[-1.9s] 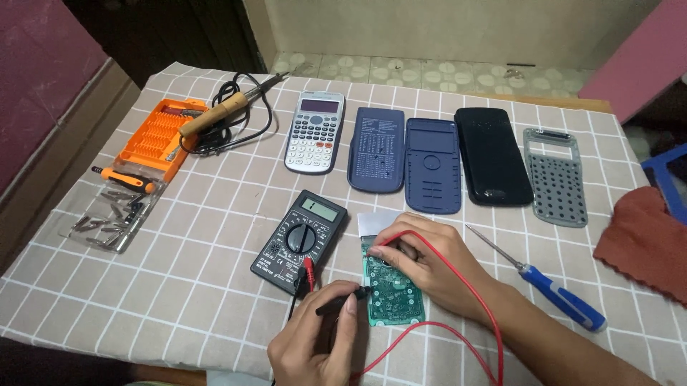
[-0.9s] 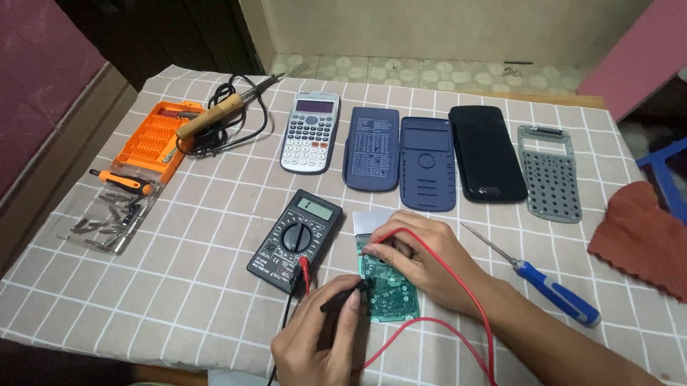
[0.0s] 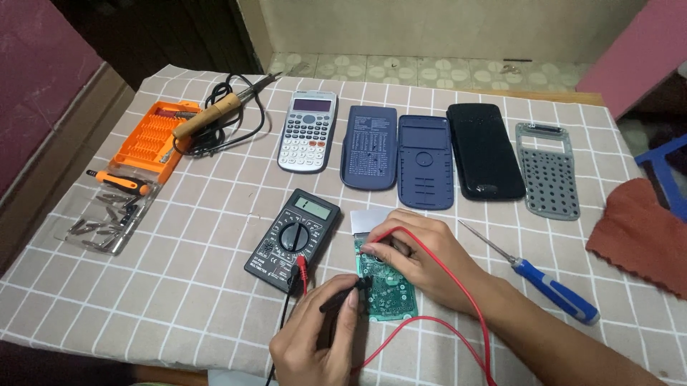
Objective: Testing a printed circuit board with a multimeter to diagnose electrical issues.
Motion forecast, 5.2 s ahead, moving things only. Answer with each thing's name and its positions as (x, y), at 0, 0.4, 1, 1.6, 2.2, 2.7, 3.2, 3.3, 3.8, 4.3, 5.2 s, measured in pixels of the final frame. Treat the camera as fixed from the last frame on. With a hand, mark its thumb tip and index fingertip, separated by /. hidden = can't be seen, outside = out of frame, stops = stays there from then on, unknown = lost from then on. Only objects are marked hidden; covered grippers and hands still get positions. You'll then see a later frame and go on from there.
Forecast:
red test probe with lead: (389, 234) (388, 233) (388, 233) (388, 234) (389, 233) (388, 233) (335, 228) (305, 228) (289, 220) (301, 229) (295, 242)
black test probe with lead: (343, 295) (344, 295) (344, 296) (349, 296) (348, 297) (260, 282) (220, 267) (220, 267) (222, 265) (219, 264) (221, 275)
left hand: (350, 296)/(352, 280) (351, 296)/(353, 280) (350, 296)/(352, 280) (355, 296)/(357, 281) (355, 297)/(356, 281) (275, 273)/(280, 260) (220, 265)/(224, 253) (225, 265)/(229, 255) (226, 259)/(234, 256) (223, 261)/(231, 257) (226, 275)/(231, 262)
right hand: (365, 251)/(367, 245) (364, 251)/(368, 245) (365, 251)/(367, 245) (365, 249)/(367, 245) (365, 251)/(367, 246) (365, 249)/(368, 246) (319, 233)/(310, 230) (294, 234)/(282, 229) (270, 227)/(274, 222) (290, 231)/(282, 234) (297, 243)/(282, 235)

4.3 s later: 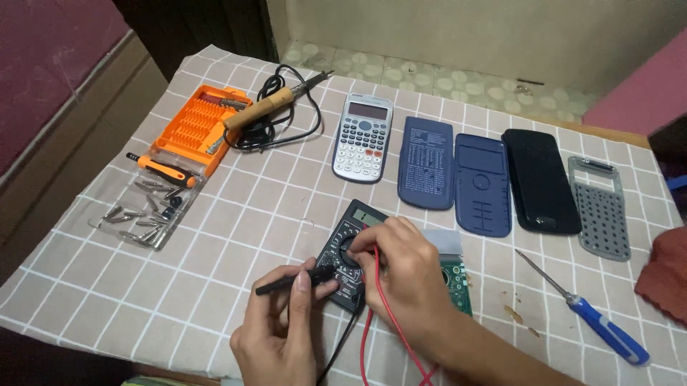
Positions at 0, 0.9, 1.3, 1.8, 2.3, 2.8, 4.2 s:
red test probe with lead: (375, 249) (363, 261) (416, 263) (650, 272) (592, 296) outside (488, 240)
black test probe with lead: (295, 281) (296, 293) (294, 293) (299, 297) (296, 298) (297, 300) (451, 341)
left hand: (301, 279)/(305, 274) (304, 294)/(304, 278) (299, 293)/(305, 280) (306, 295)/(311, 280) (300, 288)/(311, 281) (301, 296)/(309, 284) (462, 337)/(461, 320)
right hand: (361, 249)/(356, 253) (364, 262)/(352, 253) (382, 254)/(392, 229) (619, 246)/(604, 227) (582, 290)/(567, 272) (666, 244)/(636, 234) (477, 249)/(470, 241)

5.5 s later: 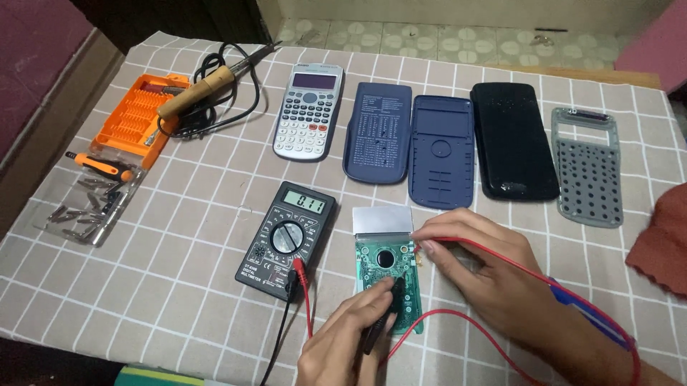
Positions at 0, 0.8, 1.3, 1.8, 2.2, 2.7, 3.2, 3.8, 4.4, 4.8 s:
black test probe with lead: (381, 316) (380, 317) (379, 316) (378, 316) (380, 317) (369, 312) stops
left hand: (389, 314)/(396, 301) (389, 309)/(394, 300) (388, 308)/(392, 299) (388, 308)/(392, 299) (391, 309)/(396, 302) (376, 311)/(379, 295) (376, 311)/(380, 292) stops

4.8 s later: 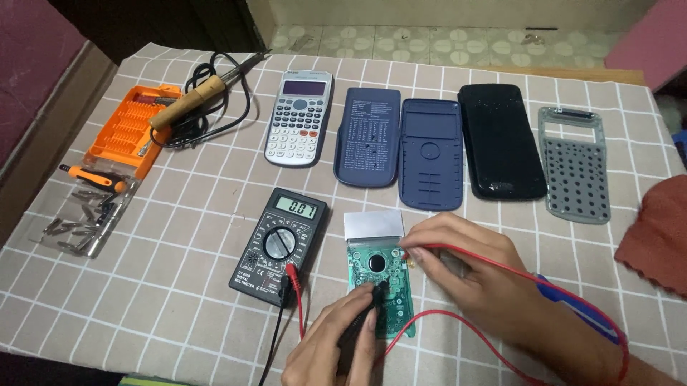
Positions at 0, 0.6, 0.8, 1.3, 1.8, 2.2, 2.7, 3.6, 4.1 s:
red test probe with lead: (427, 246) (418, 262) stops
right hand: (413, 255)/(398, 247) (406, 268)/(393, 265) stops

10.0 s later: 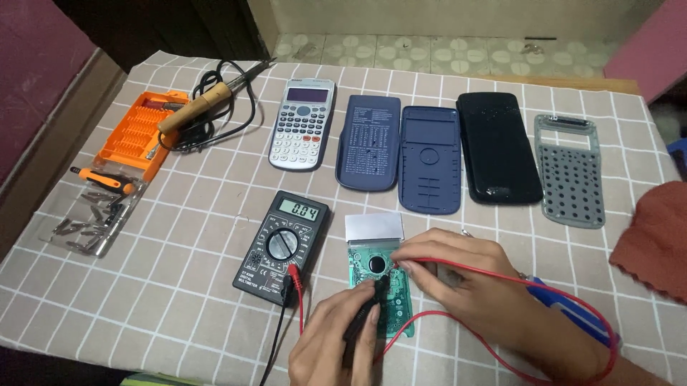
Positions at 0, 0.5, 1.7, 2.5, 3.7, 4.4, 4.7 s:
red test probe with lead: (421, 259) (422, 258) (425, 252) (417, 250) (386, 236) (374, 249) (375, 249)
black test probe with lead: (366, 308) (365, 308) (360, 307) (343, 301) (322, 302) stops
left hand: (372, 307)/(376, 288) (372, 309)/(373, 288) (363, 307)/(367, 288) (348, 299)/(349, 277) (326, 299)/(330, 281) (331, 297)/(335, 283) (325, 302)/(332, 283)
right hand: (405, 267)/(394, 260) (406, 266)/(393, 259) (410, 259)/(396, 250) (402, 256)/(391, 248) (371, 245)/(363, 237) (361, 256)/(351, 250) (361, 258)/(357, 250)

